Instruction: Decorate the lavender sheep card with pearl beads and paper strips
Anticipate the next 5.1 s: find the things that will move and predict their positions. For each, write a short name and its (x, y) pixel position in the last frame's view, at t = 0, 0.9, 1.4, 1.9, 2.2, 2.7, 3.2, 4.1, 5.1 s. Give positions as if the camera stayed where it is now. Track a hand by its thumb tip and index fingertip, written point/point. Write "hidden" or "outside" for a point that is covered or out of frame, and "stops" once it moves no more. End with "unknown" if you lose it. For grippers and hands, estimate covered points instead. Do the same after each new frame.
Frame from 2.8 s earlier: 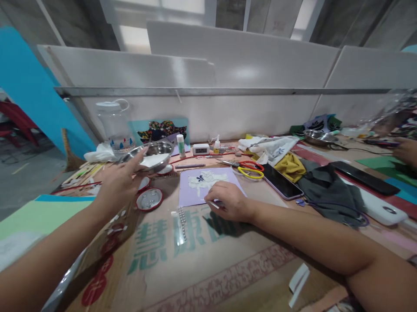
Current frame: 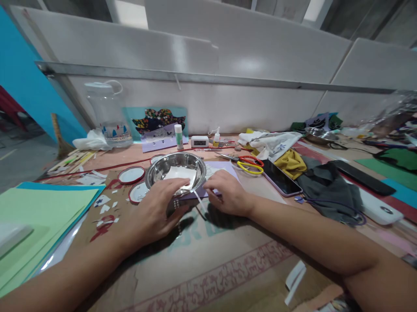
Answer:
steel bowl with white paper: (176, 173) (177, 173) (177, 173) (176, 172) (176, 173) (177, 172) (178, 173) (136, 140) (134, 140)
thin white paper strip: (199, 200) (194, 197) (192, 200) (193, 199) (193, 199) (191, 201) (192, 204) (142, 152) (143, 160)
thin white paper strip: hidden (198, 194) (199, 195) (199, 194) (199, 193) (199, 194) (198, 193) (151, 150) (151, 157)
left hand: (183, 203)/(189, 183) (189, 205)/(191, 196) (180, 195)/(183, 189) (183, 199)/(186, 192) (183, 199)/(186, 194) (183, 201)/(188, 198) (182, 197)/(179, 194) (130, 147)/(133, 152) unknown
right hand: (208, 191)/(203, 190) (204, 208)/(203, 204) (201, 210)/(201, 210) (199, 208)/(201, 209) (199, 207)/(201, 209) (195, 213)/(196, 211) (202, 212)/(198, 203) (206, 183)/(201, 182) (206, 182)/(207, 189)

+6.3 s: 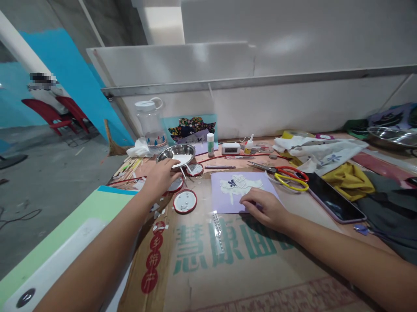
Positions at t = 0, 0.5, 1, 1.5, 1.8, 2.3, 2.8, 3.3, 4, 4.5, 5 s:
clear strip of pearl beads: (218, 231) (218, 231) (218, 231) (218, 231) (218, 231) (218, 231) (218, 231) (212, 222) (230, 257) (231, 248) (236, 243)
thin white paper strip: (183, 172) (183, 172) (183, 172) (183, 172) (183, 172) (183, 172) (180, 171) (178, 169) (217, 226) (232, 237) (255, 223)
left hand: (178, 173)/(178, 164) (178, 169)/(178, 168) (161, 167)/(159, 167) (161, 166)/(162, 157) (159, 166)/(161, 148) (180, 171)/(178, 167) (179, 167)/(179, 168) (185, 168)/(185, 170) (213, 214)/(213, 215) (227, 231)/(225, 231) (234, 248)/(238, 230)
right hand: (243, 203)/(242, 207) (243, 202)/(241, 205) (244, 203)/(240, 206) (243, 204)/(240, 206) (243, 204)/(239, 206) (242, 205)/(239, 207) (247, 222)/(243, 223) (226, 286)/(210, 242) (238, 242)/(223, 240) (238, 238)/(232, 232) (253, 223)/(249, 224)

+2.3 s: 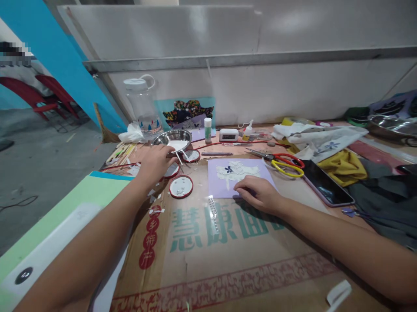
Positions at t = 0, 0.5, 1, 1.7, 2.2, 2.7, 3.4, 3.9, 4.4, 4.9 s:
clear strip of pearl beads: (214, 215) (214, 215) (209, 208) (226, 239) (228, 231) (234, 224) (236, 233) (234, 235) (235, 237) (234, 239)
thin white paper strip: (179, 158) (176, 156) (173, 154) (213, 210) (227, 220) (250, 206) (243, 244) (239, 237) stops
left hand: (176, 157)/(174, 153) (175, 153)/(175, 154) (180, 153)/(181, 155) (209, 198)/(209, 199) (223, 214)/(220, 214) (228, 229)/(233, 213) (233, 231)/(232, 219) (231, 231)/(232, 217) (231, 232)/(233, 221) (231, 233)/(233, 220)
right hand: (238, 189)/(235, 192) (243, 205)/(238, 206) (220, 262)/(206, 223) (233, 223)/(219, 222) (233, 220)/(227, 214) (248, 207)/(244, 207) (242, 235)/(242, 232) (240, 230)/(245, 232) (239, 231)/(244, 232) (241, 233)/(243, 233)

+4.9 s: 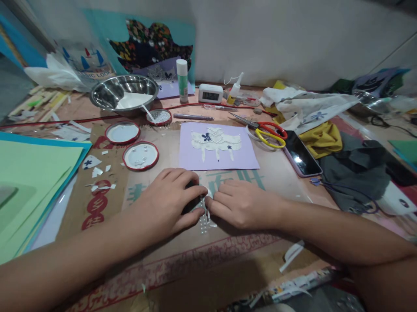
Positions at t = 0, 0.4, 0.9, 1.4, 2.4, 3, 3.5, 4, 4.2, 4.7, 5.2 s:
clear strip of pearl beads: (205, 214) (204, 214) (205, 212) (204, 213) (204, 214) (204, 213) (204, 216) (203, 211) (204, 207) (205, 208) (205, 204)
left hand: (202, 207)/(206, 194) (202, 207)/(206, 193) (202, 208)/(206, 193) (202, 208)/(206, 193) (201, 208)/(205, 194) (201, 208)/(206, 193) (200, 208)/(209, 198) (205, 212)/(209, 190) (205, 211)/(208, 185) (201, 208)/(205, 191) (203, 203)/(207, 193)
right hand: (213, 209)/(215, 207) (214, 216)/(218, 214) (212, 227)/(216, 215) (215, 241)/(219, 227) (215, 243)/(220, 231) (214, 230)/(217, 224) (215, 227)/(219, 223) (213, 226)/(217, 220) (212, 226)/(217, 220) (207, 187)/(209, 182) (208, 191)/(206, 189)

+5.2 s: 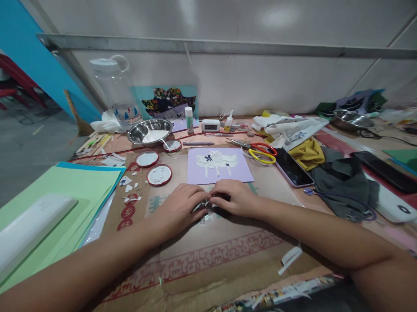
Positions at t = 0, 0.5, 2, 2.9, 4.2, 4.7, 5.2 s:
translucent plastic sheet: (222, 227) (222, 227) (222, 227) (222, 227) (222, 227) (222, 227) (229, 213)
left hand: (207, 210)/(210, 202) (189, 180)/(193, 177) (188, 171)/(186, 173) (191, 168)/(191, 168) (205, 210)/(209, 199) (207, 201)/(208, 186) (206, 203)/(210, 190)
right hand: (210, 200)/(209, 200) (212, 191)/(208, 190) (212, 193)/(207, 192) (214, 190)/(208, 191) (210, 192)/(205, 187) (221, 177)/(215, 169) (238, 175)/(232, 161)

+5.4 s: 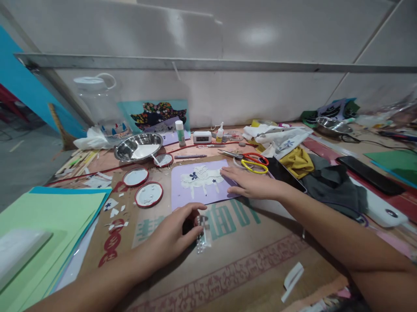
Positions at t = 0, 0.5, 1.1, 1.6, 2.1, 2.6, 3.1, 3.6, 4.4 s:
clear strip of pearl beads: (203, 232) (203, 235) (203, 236) (203, 236) (204, 235) (203, 235) (202, 236) (200, 235) (176, 205)
lavender sheep card: (203, 183) (215, 181) stops
translucent plastic sheet: (225, 230) (226, 231) (224, 234) (224, 234) (226, 231) (228, 229) (233, 226) (233, 227) (218, 251)
left hand: (200, 226)/(205, 211) (199, 227)/(204, 211) (199, 226)/(203, 210) (198, 225)/(203, 210) (199, 226)/(204, 210) (200, 227)/(206, 211) (201, 229)/(208, 213) (198, 226)/(205, 208) (179, 192)/(179, 178)
right hand: (227, 191)/(220, 174) (248, 158)/(240, 149) (250, 160)/(246, 149) (242, 159)/(241, 149) (232, 173)/(229, 157) (239, 168)/(229, 162) (237, 166)/(232, 159) (215, 157)/(211, 156) (189, 235)/(192, 235)

